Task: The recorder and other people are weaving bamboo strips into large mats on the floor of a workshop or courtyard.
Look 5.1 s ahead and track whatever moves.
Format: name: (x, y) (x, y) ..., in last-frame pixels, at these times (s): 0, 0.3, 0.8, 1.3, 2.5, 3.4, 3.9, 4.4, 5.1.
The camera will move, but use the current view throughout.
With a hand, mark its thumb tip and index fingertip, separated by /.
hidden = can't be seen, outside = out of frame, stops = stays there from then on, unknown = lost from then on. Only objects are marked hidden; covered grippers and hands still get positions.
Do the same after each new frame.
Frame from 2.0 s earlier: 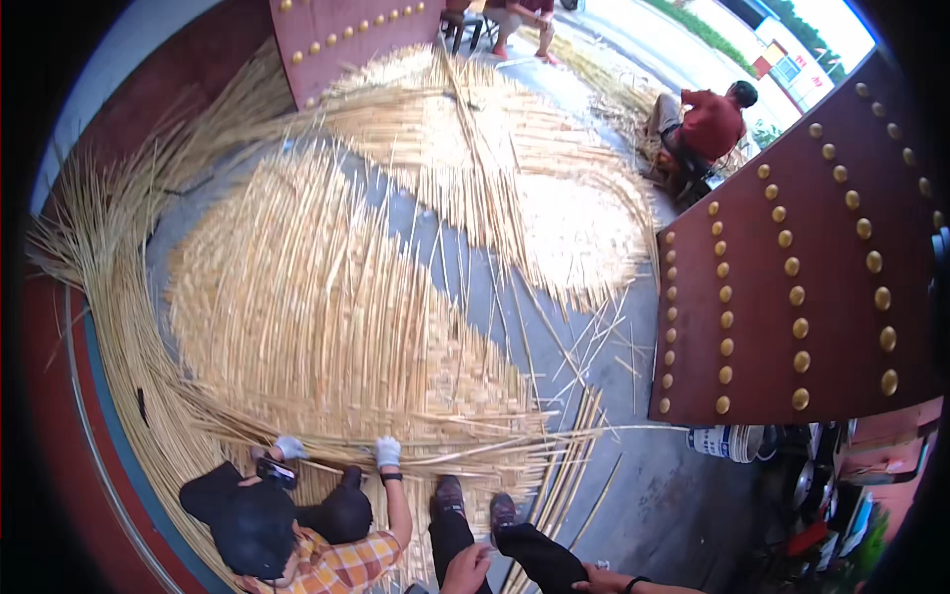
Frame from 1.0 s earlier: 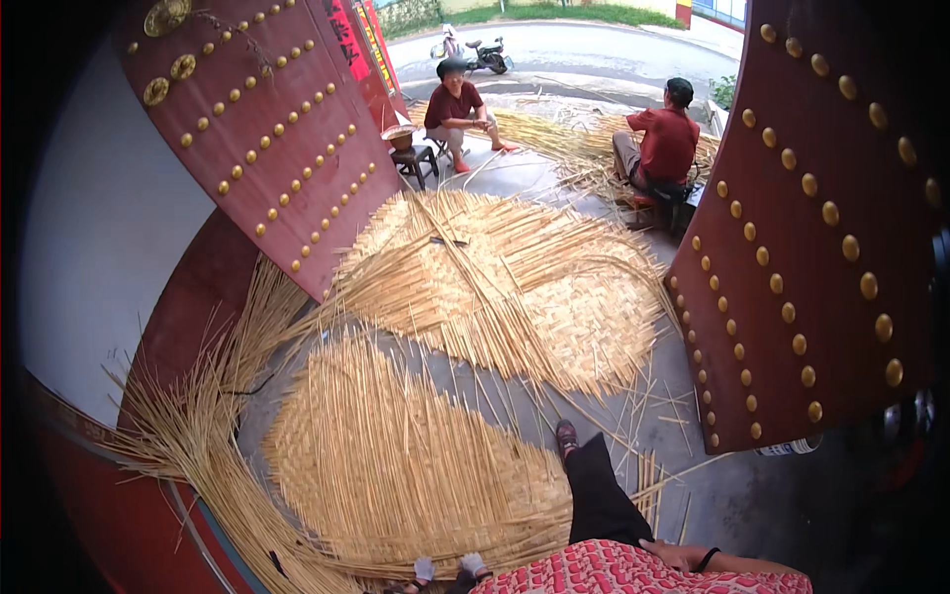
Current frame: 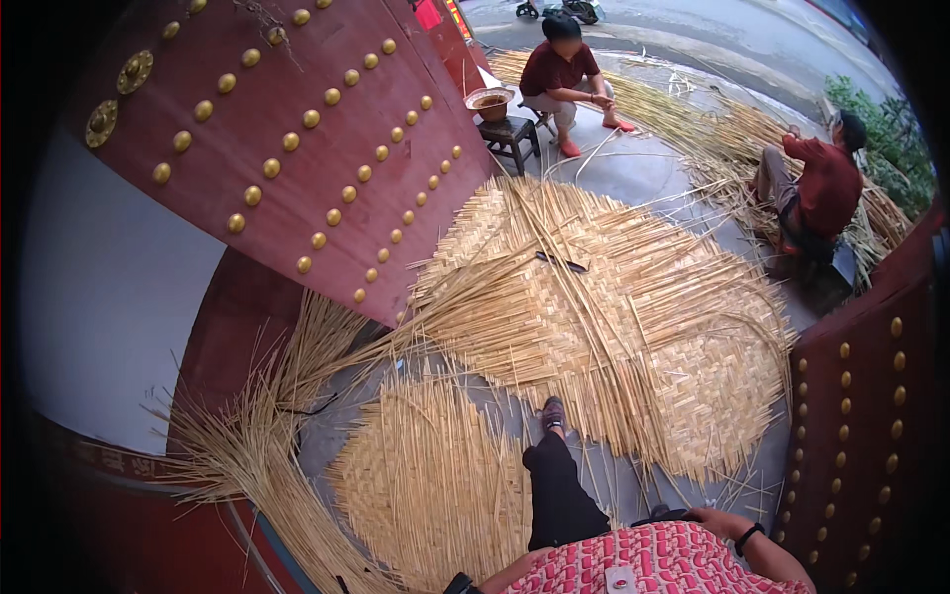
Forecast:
bunch of bamboo mat strips: hidden hidden hidden hidden (643, 305) (634, 270) (660, 290) (629, 286) (656, 297)
left hand: (548, 555)/(546, 549) (489, 521)/(497, 526) (442, 396)/(450, 410) (404, 254)/(410, 259) (611, 316)/(613, 317) (628, 292)/(619, 301) (607, 308)/(610, 305) (623, 305)/(619, 313) (634, 311)/(628, 330)
right hand: (677, 524)/(678, 516) (621, 500)/(621, 485) (566, 415)/(569, 438) (531, 361)/(524, 374) (655, 469)/(654, 491) (621, 307)/(628, 312) (637, 345)/(644, 343) (639, 333)/(640, 333) (631, 332)/(633, 327)

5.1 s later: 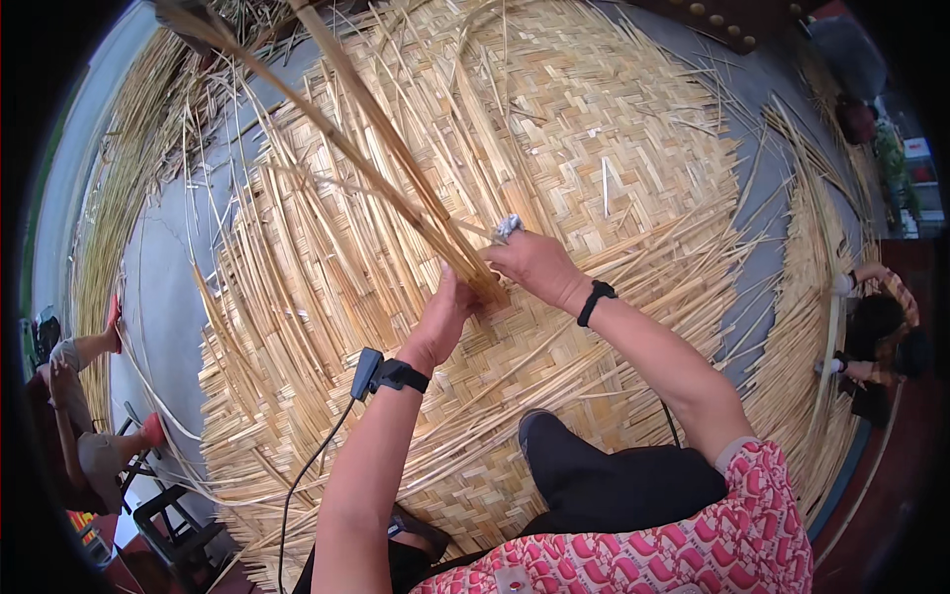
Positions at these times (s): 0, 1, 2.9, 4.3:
bunch of bamboo mat strips: (401, 193) (399, 294) (443, 221) hidden
left hand: (449, 256)/(493, 271) (466, 279)/(489, 279) (476, 335)/(473, 293) (178, 416)/(172, 395)
right hand: (505, 263)/(488, 256) (506, 215)/(502, 209) (556, 274)/(561, 264) (672, 263)/(673, 237)

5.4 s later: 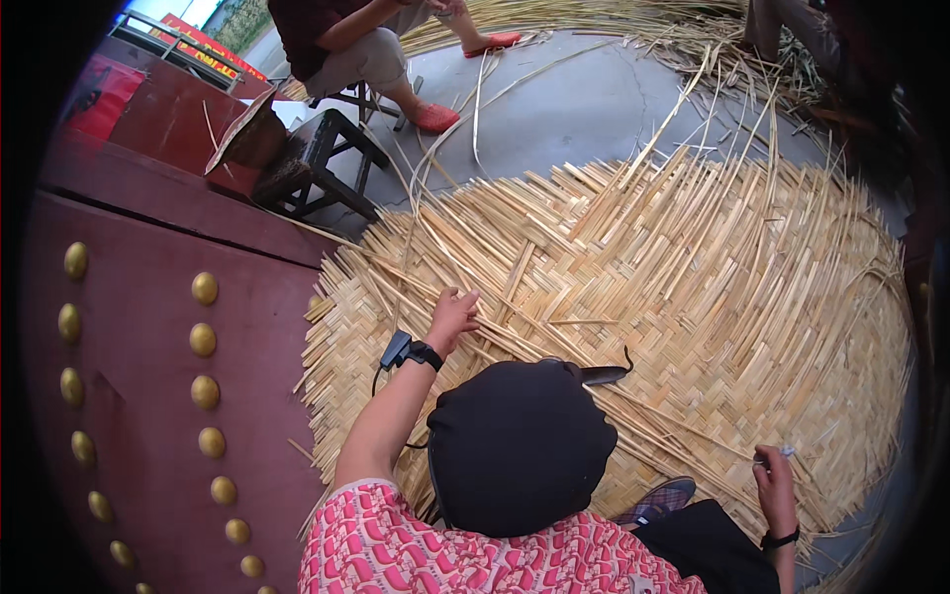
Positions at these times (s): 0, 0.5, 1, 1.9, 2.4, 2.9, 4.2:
long bamboo strip: hidden (395, 381) (394, 383) (313, 398) (258, 406) hidden (730, 361)
left hand: (472, 294)/(469, 295) (401, 462)/(397, 463) (430, 470)/(421, 463) (413, 442)/(415, 447) (180, 457)/(195, 455) unknown
right hand: (758, 468)/(760, 453) (735, 437)/(729, 427) (703, 464)/(700, 451) (692, 464)/(691, 460) (702, 440)/(699, 429) unknown

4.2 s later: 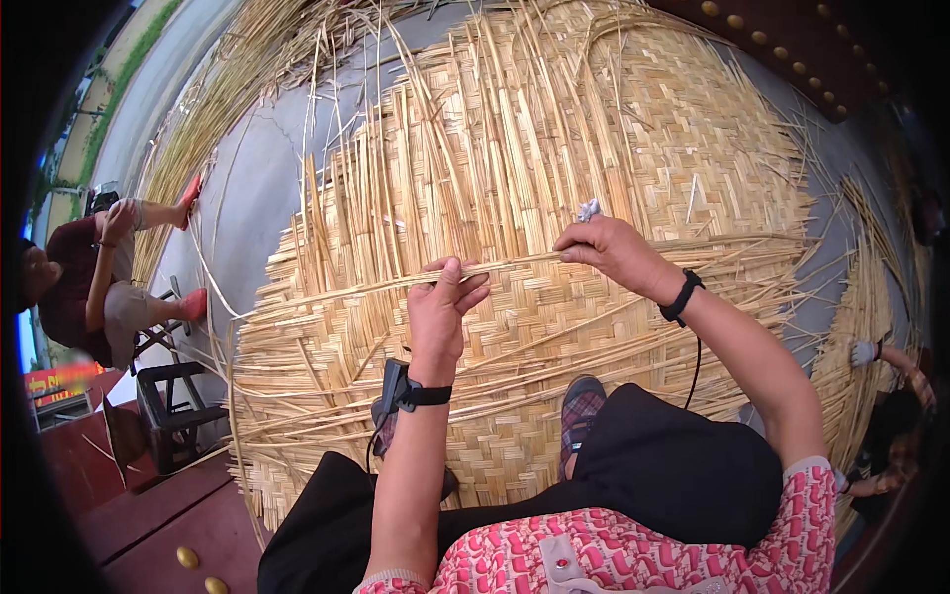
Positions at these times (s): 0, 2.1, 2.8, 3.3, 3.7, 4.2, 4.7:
long bamboo strip: (505, 264) (503, 283) (504, 295) (443, 315) (386, 321) (456, 261) (491, 301)
left hand: (454, 261)/(458, 256) (452, 280)/(452, 271) (459, 295)/(457, 282) (471, 305)/(467, 312) (511, 310)/(509, 307) (410, 264)/(422, 248) (238, 327)/(244, 323)
right hand: (565, 264)/(560, 253) (564, 276)/(564, 270) (566, 280)/(568, 282) (571, 303)/(572, 291) (598, 298)/(602, 295) (651, 260)/(656, 256) (577, 311)/(580, 309)

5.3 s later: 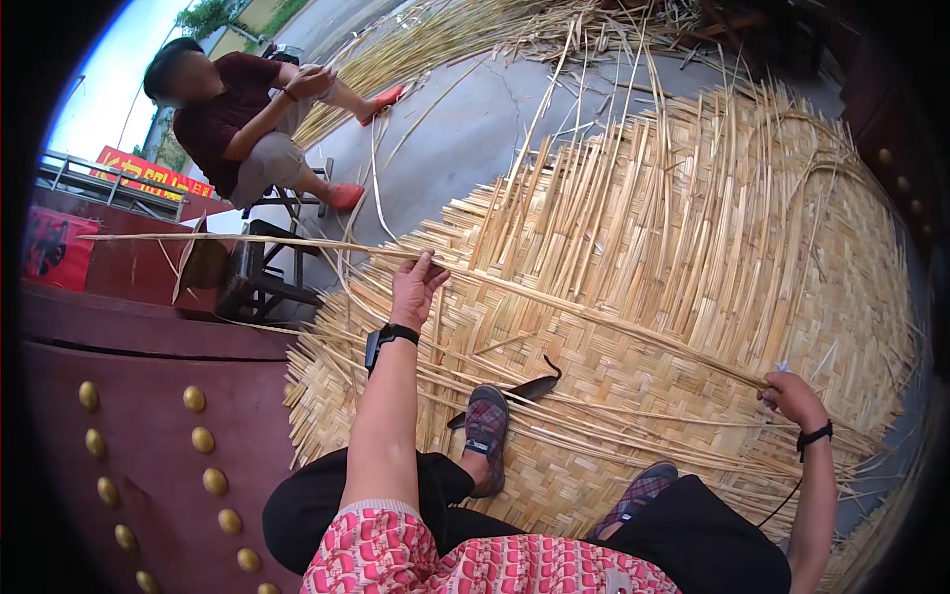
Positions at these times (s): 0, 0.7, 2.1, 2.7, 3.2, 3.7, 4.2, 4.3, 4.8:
long bamboo strip: (549, 301) (659, 360) (810, 427) (742, 418) (721, 392) (743, 364) hidden hidden hidden
flat bamboo strip: hidden hidden hidden hidden hidden hidden (849, 318) (848, 311) (813, 295)
left hand: (431, 253)/(433, 249) (518, 68)/(540, 41) (719, 360)/(704, 364) (743, 358)/(731, 367) (535, 125)/(535, 132) (668, 244)/(667, 249) (714, 292)/(707, 291) (722, 296)/(717, 294) (714, 292)/(706, 289)
right hand: (767, 395)/(771, 397) (753, 403)/(752, 389) (747, 394)/(753, 404) (757, 443)/(760, 442) (727, 435)/(772, 388) (818, 394)/(816, 375) (831, 376)/(834, 365) (814, 363)/(810, 354) (767, 325)/(777, 319)

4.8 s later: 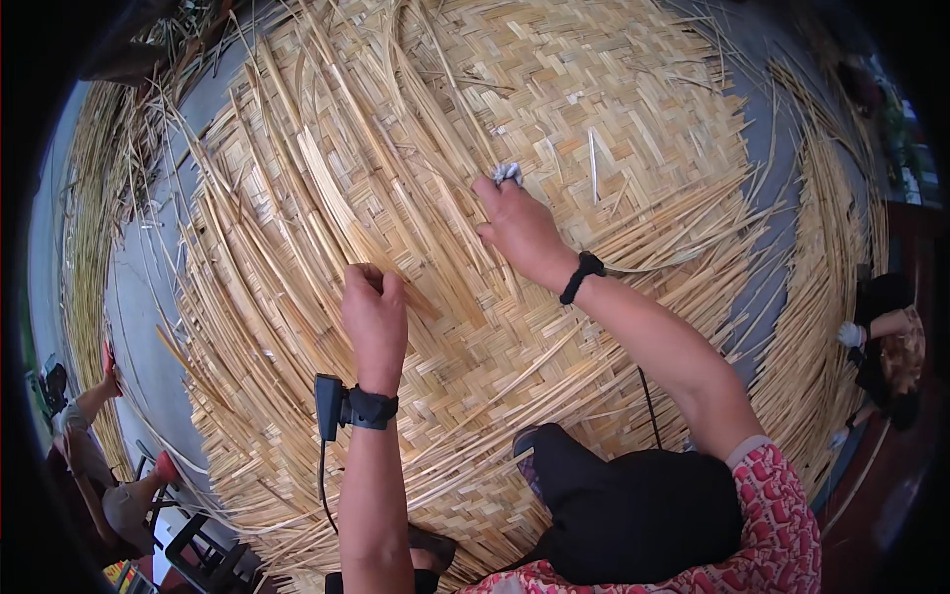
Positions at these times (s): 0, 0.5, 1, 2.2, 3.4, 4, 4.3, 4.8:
bunch of bamboo mat strips: (341, 215) (352, 216) (362, 205) (364, 228) (383, 174) (372, 201) (381, 206) (353, 228)
flat bamboo strip: (500, 142) (443, 175) (432, 175) (445, 189) (441, 100) (520, 93) (551, 89) (581, 105)
left hand: (389, 273)/(381, 278) (388, 284)/(389, 266) (401, 274)/(402, 272) (445, 283)/(440, 271) (452, 287)/(452, 270) (396, 225)/(456, 232) (365, 214)/(458, 245) (354, 260)/(339, 258)
right hand: (482, 223)/(488, 204) (464, 236)/(456, 235) (463, 260)/(470, 249) (479, 268)/(485, 238) (542, 190)/(522, 169) (543, 192)/(533, 198) (561, 201)/(559, 195) (534, 238)/(525, 222)

